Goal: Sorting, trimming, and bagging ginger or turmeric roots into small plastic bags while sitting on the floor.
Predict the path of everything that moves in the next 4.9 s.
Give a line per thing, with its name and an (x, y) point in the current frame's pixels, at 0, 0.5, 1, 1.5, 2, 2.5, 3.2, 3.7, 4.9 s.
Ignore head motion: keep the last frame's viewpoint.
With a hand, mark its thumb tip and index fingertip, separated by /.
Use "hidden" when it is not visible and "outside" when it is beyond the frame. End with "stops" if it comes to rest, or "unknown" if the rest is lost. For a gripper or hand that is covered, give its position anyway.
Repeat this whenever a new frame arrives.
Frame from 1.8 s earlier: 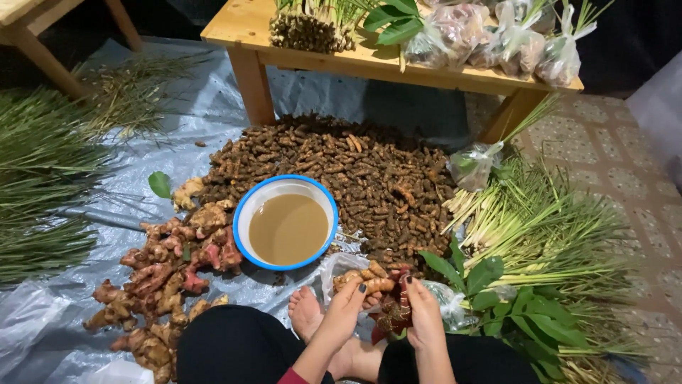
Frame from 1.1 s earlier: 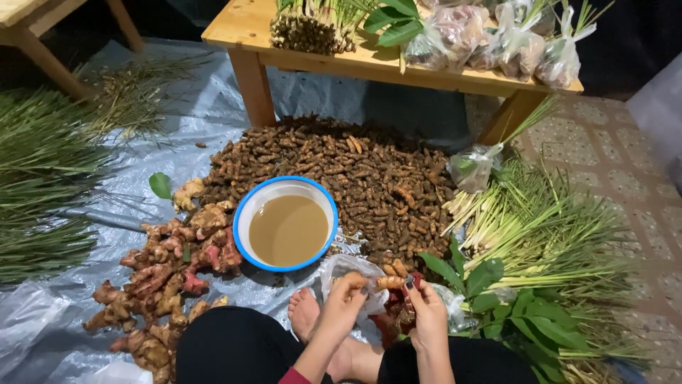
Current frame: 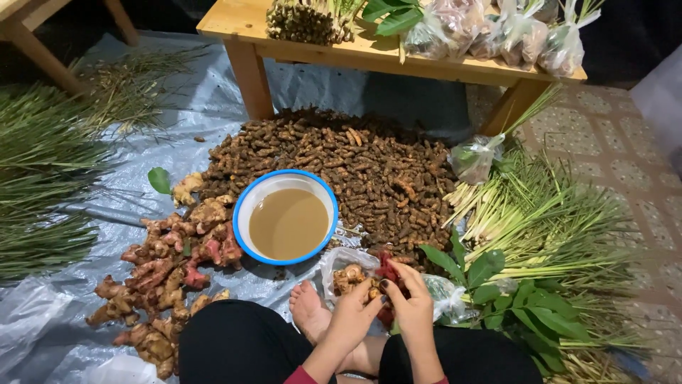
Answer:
orange turmeric root: (376, 289) (381, 295) (381, 287) (368, 288) (379, 296) (373, 305) (366, 312) (375, 309) (364, 301)
dark red patterned cloth: (387, 284) (393, 297) (399, 299) (388, 297) (389, 307) (380, 304) (377, 295) (384, 314) (383, 308)
left hand: (378, 302)/(380, 282) (378, 307)/(383, 287) (379, 305)/(378, 277) (371, 298)/(376, 289) (361, 291)/(369, 290) (361, 292)/(362, 300) (356, 290)/(355, 302) (361, 292)/(361, 302) (353, 287)/(364, 291)
right hand: (387, 286)/(389, 265) (398, 281)/(395, 285) (416, 276)/(413, 272) (386, 297)/(384, 277) (408, 275)/(399, 273) (379, 288)/(375, 282) (375, 301)/(370, 292) (389, 282)/(384, 285) (390, 288)/(385, 275)

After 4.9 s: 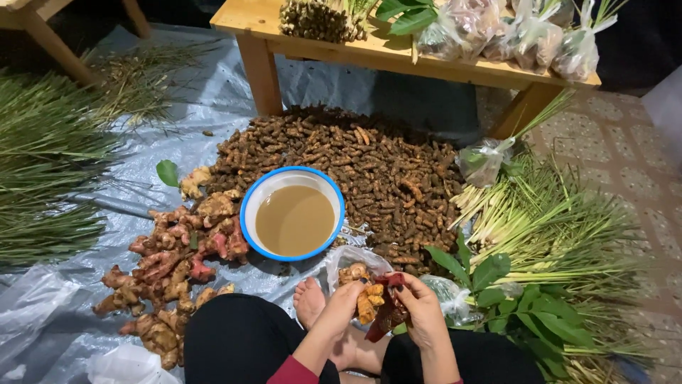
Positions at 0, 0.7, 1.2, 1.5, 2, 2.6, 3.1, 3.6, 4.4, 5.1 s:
orange turmeric root: (370, 301) (376, 298) (372, 304) (369, 300) (373, 301) (385, 292) (384, 291) (382, 288) (389, 294) (378, 287)
dark red patterned cloth: (389, 308) (391, 313) (386, 307) (388, 318) (389, 299) (396, 315) (404, 294) (401, 289) (404, 303) (391, 308)
left hand: (359, 287)/(369, 291) (362, 282)/(363, 294) (369, 280)/(366, 295) (362, 280)/(371, 284) (362, 281)/(375, 290) (384, 306)/(381, 289) (377, 293)/(381, 296) (374, 298)/(376, 286) (381, 298)/(390, 296) (378, 300)/(379, 297)
right hand: (397, 289)/(392, 276) (402, 283)/(392, 281) (381, 295)/(380, 300) (395, 300)/(384, 292) (389, 301)/(387, 287) (406, 285)/(399, 280) (415, 277)/(414, 259) (416, 277)/(413, 269) (417, 284)/(412, 284) (395, 295)/(395, 287)

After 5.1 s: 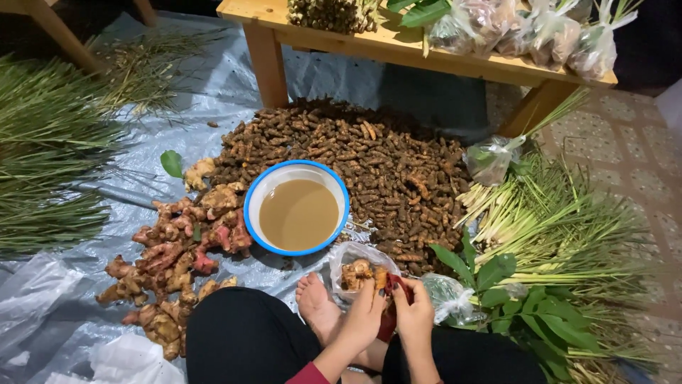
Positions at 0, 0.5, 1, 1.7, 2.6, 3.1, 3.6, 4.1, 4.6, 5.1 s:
orange turmeric root: (380, 283) (382, 287) (380, 287) (365, 274) (368, 271) (368, 271) (368, 271) hidden hidden hidden
dark red patterned cloth: (393, 304) (399, 300) (392, 303) (393, 309) (391, 309) (400, 312) (415, 300) (402, 299) (412, 288) (514, 256)
left hand: (380, 297)/(381, 293) (375, 289)/(384, 290) (374, 292)/(382, 285) (356, 284)/(364, 263) (332, 273)/(328, 264) (341, 279)/(328, 256) (386, 295)/(392, 283) (394, 284)/(394, 277) (387, 265)/(390, 246) (429, 246)/(436, 236)
right hand: (397, 291)/(398, 283) (413, 286)/(411, 274) (400, 284)/(396, 281) (397, 285)/(406, 287) (395, 284)/(396, 293) (411, 298)/(413, 299) (437, 284)/(427, 278) (405, 302)/(400, 298) (433, 289)/(421, 275) (539, 260)/(524, 241)

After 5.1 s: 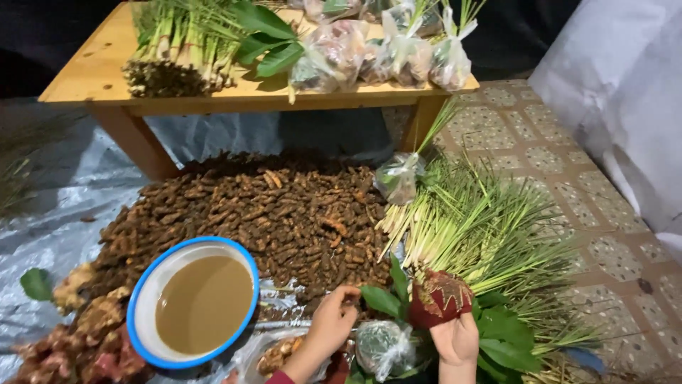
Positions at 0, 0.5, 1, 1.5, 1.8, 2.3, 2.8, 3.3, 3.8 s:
dark red patterned cloth: (439, 298) (448, 281) (442, 283) (442, 278) (443, 279) (438, 281) (455, 292) (406, 308) (368, 316)
lemongrass stalk: hidden hidden hidden hidden hidden hidden (409, 243) (402, 236) (391, 249)
left hand: (350, 311)/(357, 294) (384, 254)/(394, 238) (392, 246)/(391, 247) (396, 248)/(395, 246) (400, 247)/(399, 239) (402, 238)/(400, 246) (369, 293)/(378, 295) (365, 332)/(376, 321) (347, 356)/(350, 339)
right hand: (463, 297)/(445, 278) (469, 285)/(459, 264) (460, 287)/(449, 268) (458, 282)/(448, 266) (460, 281)/(449, 265) (457, 284)/(445, 266) (480, 296)/(469, 277) (421, 301)/(408, 286) (371, 310)/(369, 298)

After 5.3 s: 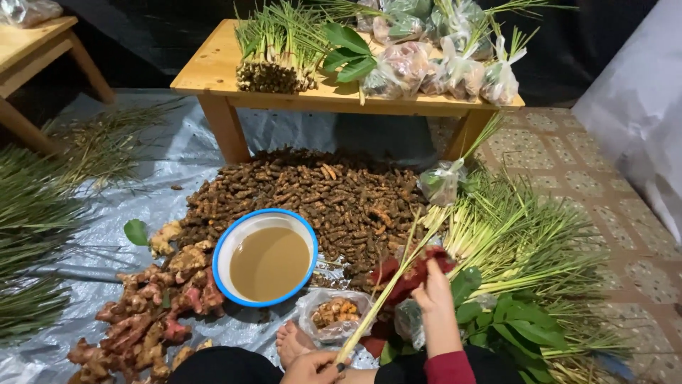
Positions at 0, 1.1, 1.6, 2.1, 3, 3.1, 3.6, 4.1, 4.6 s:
dark red patterned cloth: (410, 273) (372, 314) (387, 297) (408, 285) (370, 320) (375, 313) (378, 311) (369, 323) (373, 314)
lemongrass stalk: (392, 285) (392, 253) (396, 271) (376, 249) (379, 257) (381, 261) (383, 251) (372, 239) (372, 239)
left hand: (336, 371)/(346, 364) (350, 331)/(353, 319) (347, 353)/(352, 345) (342, 344)/(346, 333) (351, 335)/(350, 328) (354, 337)/(354, 328) (353, 335)/(355, 331) (352, 332)/(349, 330) (352, 329)/(350, 326)
right hand: (430, 253)/(425, 248) (368, 312)/(367, 302) (396, 278)/(393, 273) (427, 273)/(414, 274) (368, 309)/(364, 302) (375, 299)/(370, 295) (377, 297)/(375, 288) (363, 321)/(360, 315) (368, 321)/(366, 310)

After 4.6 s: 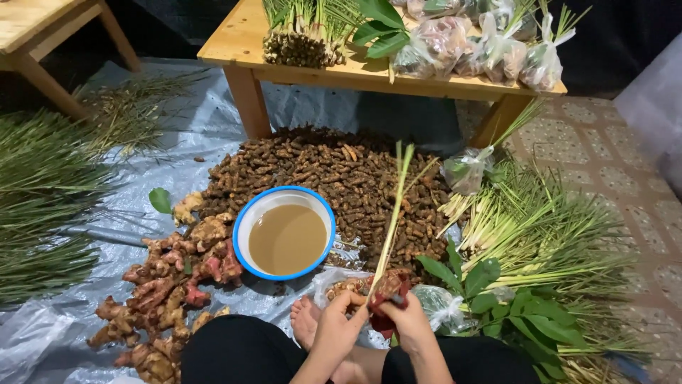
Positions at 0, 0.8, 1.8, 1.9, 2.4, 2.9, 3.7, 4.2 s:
dark red patterned cloth: (389, 298) (388, 306) (412, 289) (395, 299) (377, 312) (382, 304) (405, 285) (419, 275)
lemongrass stalk: (392, 224) (390, 232) (379, 229) (382, 228) (402, 234) (397, 234) (406, 266) (407, 273)
left hand: (368, 310)/(367, 307) (366, 320)/(367, 316) (355, 305)/(355, 300) (357, 302)/(360, 298) (362, 309)/(359, 309) (362, 315)/(358, 317) (359, 344)/(358, 342) (354, 346)/(351, 348)
right hand: (384, 304)/(381, 293) (389, 288)/(385, 285) (419, 271)/(416, 267) (399, 292)/(396, 282) (382, 302)/(378, 295) (384, 293)/(379, 285) (413, 262)/(410, 259) (430, 251)/(428, 245)

